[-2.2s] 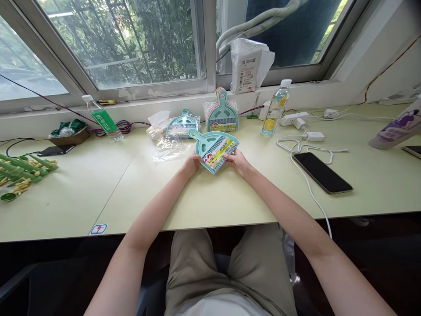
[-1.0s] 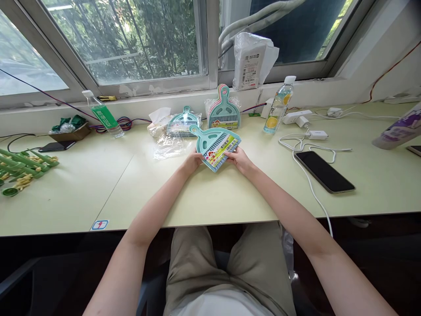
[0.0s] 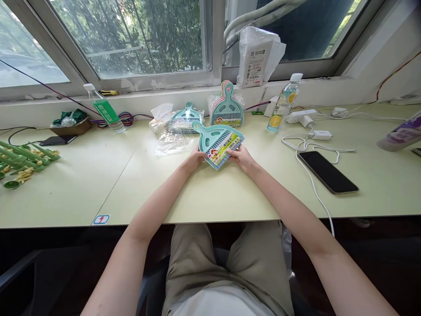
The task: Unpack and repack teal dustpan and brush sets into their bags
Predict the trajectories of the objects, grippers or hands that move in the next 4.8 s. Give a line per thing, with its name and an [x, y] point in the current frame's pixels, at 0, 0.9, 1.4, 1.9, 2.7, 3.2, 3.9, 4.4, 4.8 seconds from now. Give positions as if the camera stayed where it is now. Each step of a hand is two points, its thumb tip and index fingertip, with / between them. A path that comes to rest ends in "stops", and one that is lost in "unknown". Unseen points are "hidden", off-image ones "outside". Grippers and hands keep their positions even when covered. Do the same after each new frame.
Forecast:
clear plastic bag: [174, 144] [174, 144] [174, 144] [174, 144] [174, 144] [174, 144] [174, 144] [177, 143] [179, 136]
left hand: [208, 157]/[211, 138] [208, 157]/[211, 140] [208, 158]/[212, 141] [211, 158]/[212, 142] [212, 159]/[212, 143] [207, 156]/[211, 149] [187, 148]/[189, 146] [186, 147]/[184, 140] [181, 142]/[183, 143]

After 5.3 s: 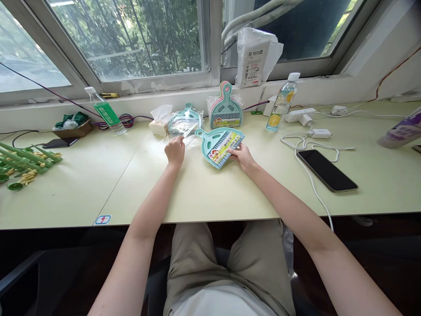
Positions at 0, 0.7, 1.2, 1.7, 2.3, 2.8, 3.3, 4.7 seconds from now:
clear plastic bag: [184, 128] [190, 126] [194, 126] [195, 123] [201, 123] [201, 128] [204, 126] [214, 132]
left hand: [181, 141]/[185, 138] [190, 143]/[194, 134] [195, 138]/[192, 131] [200, 137]/[203, 138] [207, 144]/[212, 146] [209, 147]/[210, 143] [217, 149]/[216, 145] [218, 156]/[218, 149]
right hand: [226, 150]/[230, 144] [229, 147]/[233, 142] [226, 148]/[230, 143] [225, 148]/[227, 145] [227, 147]/[228, 145] [225, 149]/[227, 146] [228, 146]/[230, 144] [237, 151]/[236, 146]

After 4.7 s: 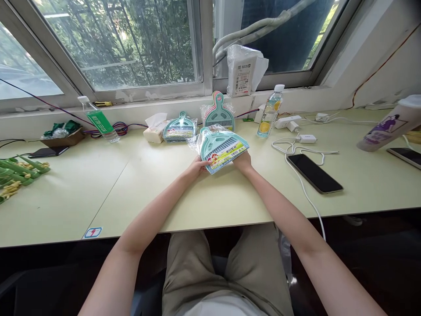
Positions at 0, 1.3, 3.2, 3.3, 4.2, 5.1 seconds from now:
teal dustpan and brush set with label card: [222, 148] [224, 151] [217, 147] [216, 147] [220, 150] [210, 147]
clear plastic bag: [208, 140] [212, 143] [204, 142] [204, 142] [210, 144] [199, 141]
left hand: [213, 162]/[212, 155] [215, 166]/[215, 157] [208, 159]/[208, 152] [209, 159]/[209, 152] [211, 161]/[211, 154] [205, 157]/[202, 150]
right hand: [231, 156]/[230, 152] [226, 159]/[227, 153] [230, 152]/[228, 155] [232, 152]/[229, 155] [235, 157]/[233, 157] [225, 147]/[226, 149]

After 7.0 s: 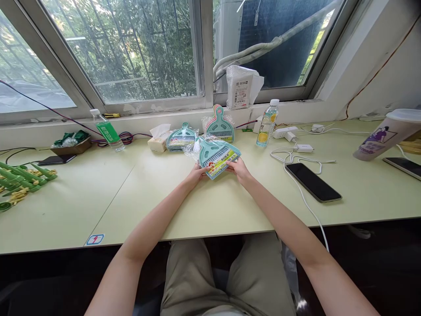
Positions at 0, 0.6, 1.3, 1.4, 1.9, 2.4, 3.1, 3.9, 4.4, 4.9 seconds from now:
teal dustpan and brush set with label card: [218, 156] [218, 156] [216, 153] [217, 152] [216, 155] [214, 157] [216, 153] [218, 149] [218, 150] [223, 148]
clear plastic bag: [206, 148] [205, 148] [198, 143] [199, 142] [203, 144] [209, 151] [213, 149] [215, 145] [216, 145] [221, 146]
left hand: [213, 168]/[210, 161] [210, 161]/[210, 159] [209, 161]/[213, 162] [209, 160]/[214, 161] [205, 157]/[186, 141] [209, 170]/[215, 161] [218, 173]/[223, 166] [217, 162]/[214, 155] [218, 165]/[215, 158] [225, 168]/[225, 162]

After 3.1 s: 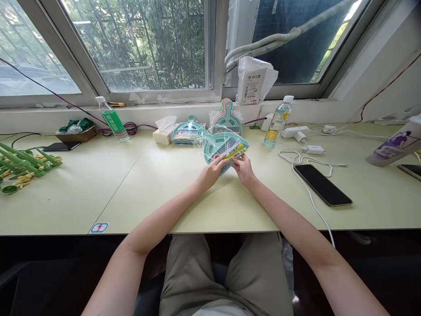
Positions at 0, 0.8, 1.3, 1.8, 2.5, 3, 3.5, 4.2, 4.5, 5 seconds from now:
teal dustpan and brush set with label card: [224, 148] [226, 144] [226, 145] [231, 144] [224, 145] [225, 145] [226, 144] [209, 158] [212, 153] [228, 142]
clear plastic bag: [220, 144] [223, 140] [224, 141] [230, 141] [224, 143] [225, 143] [226, 143] [209, 157] [212, 152] [228, 141]
left hand: [224, 169]/[230, 162] [224, 158]/[221, 150] [226, 161]/[222, 154] [232, 165]/[231, 159] [219, 156]/[216, 151] [221, 157]/[217, 152] [222, 156]/[220, 153] [196, 142]/[213, 146] [196, 140]/[212, 141] [222, 156]/[219, 148]
right hand: [231, 156]/[234, 151] [235, 153]/[236, 149] [233, 155]/[236, 150] [238, 152]/[241, 147] [231, 156]/[234, 151] [231, 156]/[235, 152] [232, 155]/[236, 150] [222, 166]/[221, 158] [223, 162]/[224, 155] [234, 153]/[238, 148]

